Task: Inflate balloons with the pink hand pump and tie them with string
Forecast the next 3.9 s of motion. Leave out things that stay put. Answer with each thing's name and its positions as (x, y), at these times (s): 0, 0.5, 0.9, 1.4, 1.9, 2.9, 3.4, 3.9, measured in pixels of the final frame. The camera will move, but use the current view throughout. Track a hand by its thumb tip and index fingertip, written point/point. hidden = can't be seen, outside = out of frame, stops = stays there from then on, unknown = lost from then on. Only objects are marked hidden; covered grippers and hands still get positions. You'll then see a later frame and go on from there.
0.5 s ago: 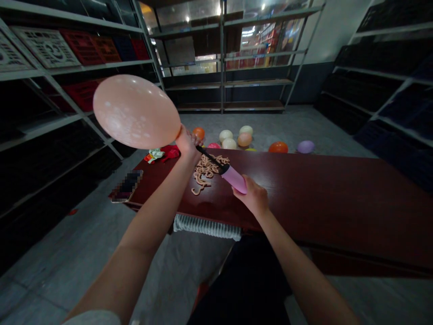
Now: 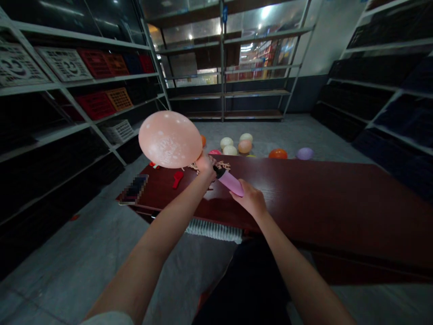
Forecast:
peach balloon: (170, 139) (129, 139) (137, 120) (177, 129) (136, 143) (172, 146) (156, 142) (137, 137)
left hand: (205, 150)/(204, 158) (170, 140)/(170, 150) (180, 126)/(186, 139) (209, 145)/(211, 154) (177, 145)/(176, 154) (206, 152)/(207, 161) unknown

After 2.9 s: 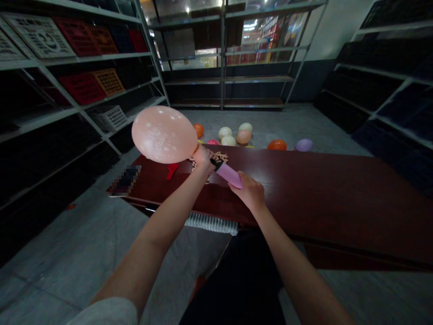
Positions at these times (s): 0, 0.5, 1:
peach balloon: (164, 135) (145, 129) (124, 123)
pink hand pump: (227, 172) (219, 177) (224, 173)

